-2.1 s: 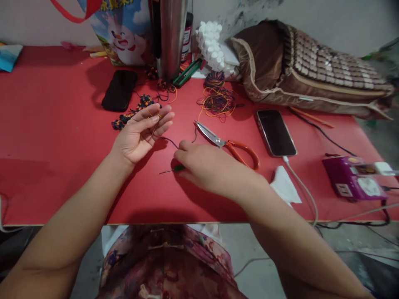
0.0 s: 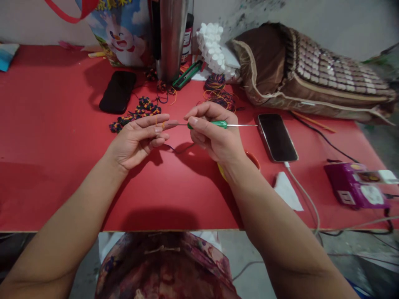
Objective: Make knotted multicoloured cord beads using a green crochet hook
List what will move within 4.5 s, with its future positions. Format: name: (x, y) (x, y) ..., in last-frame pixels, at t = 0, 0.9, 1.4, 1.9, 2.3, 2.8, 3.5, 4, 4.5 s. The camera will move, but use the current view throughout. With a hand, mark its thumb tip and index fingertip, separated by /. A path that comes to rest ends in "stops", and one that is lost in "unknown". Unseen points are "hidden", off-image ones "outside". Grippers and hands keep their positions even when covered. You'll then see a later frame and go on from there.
green double-ended crochet hook: (209, 125) (195, 137) (190, 134) (187, 122) (187, 110) (190, 111) (202, 115) (203, 109) (198, 116)
multicoloured cord strand: (156, 125) (155, 124) (153, 121) (150, 116) (146, 117) (150, 120) (161, 129) (167, 132) (171, 138)
left hand: (165, 130)/(167, 117) (161, 127)/(161, 115) (159, 127)/(159, 112) (157, 122)/(154, 108) (152, 120)/(150, 109) (157, 124)/(158, 110) (168, 129)/(170, 120) (169, 132)/(172, 124) (175, 140)/(175, 136)
right hand: (184, 115)/(189, 118) (169, 130)/(167, 127) (171, 128)/(170, 125) (181, 113)/(169, 112) (211, 95)/(192, 106) (206, 92)/(196, 109) (172, 116)/(179, 121) (176, 114)/(183, 118) (183, 111)/(190, 110)

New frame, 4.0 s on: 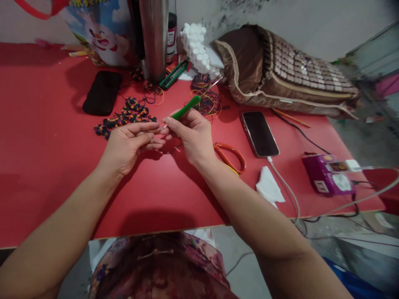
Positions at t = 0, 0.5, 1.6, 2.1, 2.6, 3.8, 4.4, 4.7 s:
green double-ended crochet hook: (186, 109) (182, 116) (180, 120) (188, 115) (176, 127) (203, 127) (191, 125) (190, 131)
multicoloured cord strand: (154, 133) (159, 139) (145, 126) (146, 125) (152, 128) (143, 124) (141, 124) (144, 128)
left hand: (157, 133)/(159, 125) (163, 141)/(163, 137) (151, 130)/(152, 116) (151, 131)/(152, 114) (159, 130)/(159, 115) (149, 131)/(150, 114) (151, 131)/(148, 109) (155, 134)/(152, 115)
right hand: (160, 115)/(169, 119) (167, 111)/(176, 110) (166, 114)/(168, 121) (186, 100)/(174, 115) (154, 126)/(153, 130) (213, 76)/(174, 105) (173, 110)/(171, 121) (169, 125)/(167, 128)

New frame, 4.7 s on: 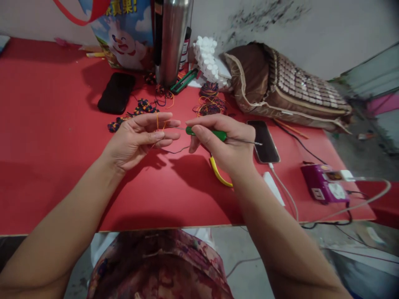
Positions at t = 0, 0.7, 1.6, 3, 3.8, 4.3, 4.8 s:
green double-ended crochet hook: (207, 133) (206, 143) (198, 146) (207, 144) (212, 139) (205, 141) (202, 142)
multicoloured cord strand: (160, 128) (165, 132) (166, 132) (164, 133) (168, 134) stops
left hand: (170, 134)/(169, 116) (171, 141)/(173, 123) (174, 141)/(175, 121) (163, 142)/(173, 120) (170, 147)/(178, 124) (176, 139)/(176, 118) (175, 138)/(174, 123)
right hand: (189, 126)/(184, 129) (190, 139)/(184, 133) (183, 143)/(178, 134) (190, 143)/(182, 134) (204, 134)/(190, 131) (196, 133)/(184, 130) (191, 134)/(183, 132)

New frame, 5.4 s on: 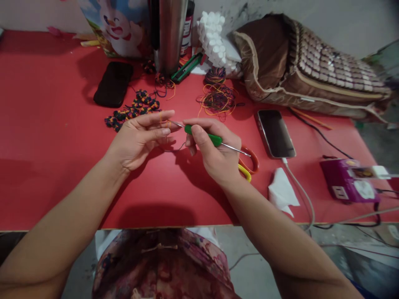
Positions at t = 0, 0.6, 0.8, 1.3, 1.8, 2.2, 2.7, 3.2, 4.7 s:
green double-ended crochet hook: (203, 135) (207, 135) (208, 135) (210, 132) (208, 133) (198, 141) (201, 139) (195, 142) (207, 139)
multicoloured cord strand: (165, 125) (164, 123) (164, 124) (166, 124) (168, 126) (169, 124) (170, 125) (170, 124) (158, 119)
left hand: (174, 130)/(172, 114) (174, 131)/(172, 111) (173, 131)/(172, 112) (174, 132)/(174, 113) (177, 133)/(176, 111) (176, 129)/(172, 106) (178, 133)/(176, 108) (174, 130)/(173, 107) (164, 124)/(163, 100)
right hand: (191, 126)/(183, 124) (196, 124)/(185, 124) (196, 122)/(185, 124) (200, 117)/(189, 121) (196, 121)/(188, 125) (187, 133)/(176, 125) (190, 129)/(181, 125) (185, 137)/(177, 123) (197, 133)/(185, 123)

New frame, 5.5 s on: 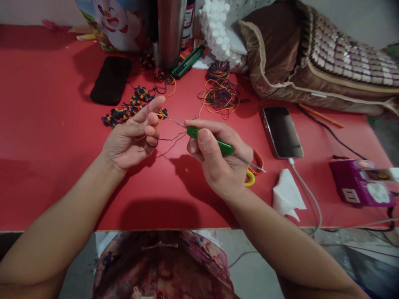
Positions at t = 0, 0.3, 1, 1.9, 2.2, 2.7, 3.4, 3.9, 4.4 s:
green double-ended crochet hook: (210, 141) (213, 139) (211, 131) (210, 131) (208, 137) (208, 138) (203, 146) (207, 148) (203, 151)
multicoloured cord strand: (156, 119) (157, 118) (171, 127) (171, 124) (173, 125) (174, 126) (169, 127) (172, 127) (168, 129)
left hand: (159, 124)/(160, 95) (159, 122)/(160, 94) (181, 135)/(180, 110) (181, 143)/(183, 105) (184, 148)/(188, 105) (185, 143)/(185, 106) (173, 111)/(179, 111) (182, 131)/(181, 112) (173, 136)/(184, 115)
right hand: (198, 130)/(182, 124) (202, 129)/(185, 124) (205, 116)/(187, 128) (197, 118)/(188, 122) (185, 131)/(183, 123) (177, 135)/(181, 125) (177, 138)/(171, 131) (183, 139)/(173, 128) (180, 143)/(168, 134)

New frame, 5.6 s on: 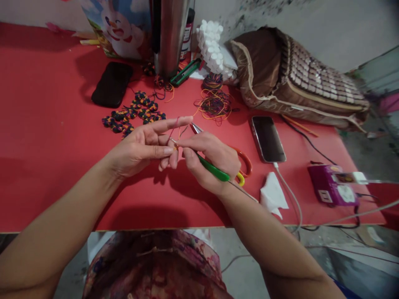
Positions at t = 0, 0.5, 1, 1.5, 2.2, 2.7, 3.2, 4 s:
green double-ended crochet hook: (210, 167) (213, 142) (204, 139) (214, 141) (213, 155) (194, 165) (196, 163) (217, 143)
multicoloured cord strand: (175, 143) (174, 146) (174, 146) (177, 153) (171, 138) (173, 136) (174, 134) (175, 147)
left hand: (181, 151)/(197, 124) (178, 152)/(196, 126) (178, 154)/(193, 130) (179, 156)/(196, 134) (175, 144)/(183, 123) (179, 138)/(181, 112) (182, 138)/(181, 105) (177, 148)/(194, 129)
right hand: (181, 150)/(172, 150) (200, 126)/(191, 141) (195, 124)/(188, 137) (196, 124)/(194, 146) (184, 143)/(184, 148) (164, 155)/(168, 156) (172, 149)/(169, 148) (212, 112)/(199, 141)

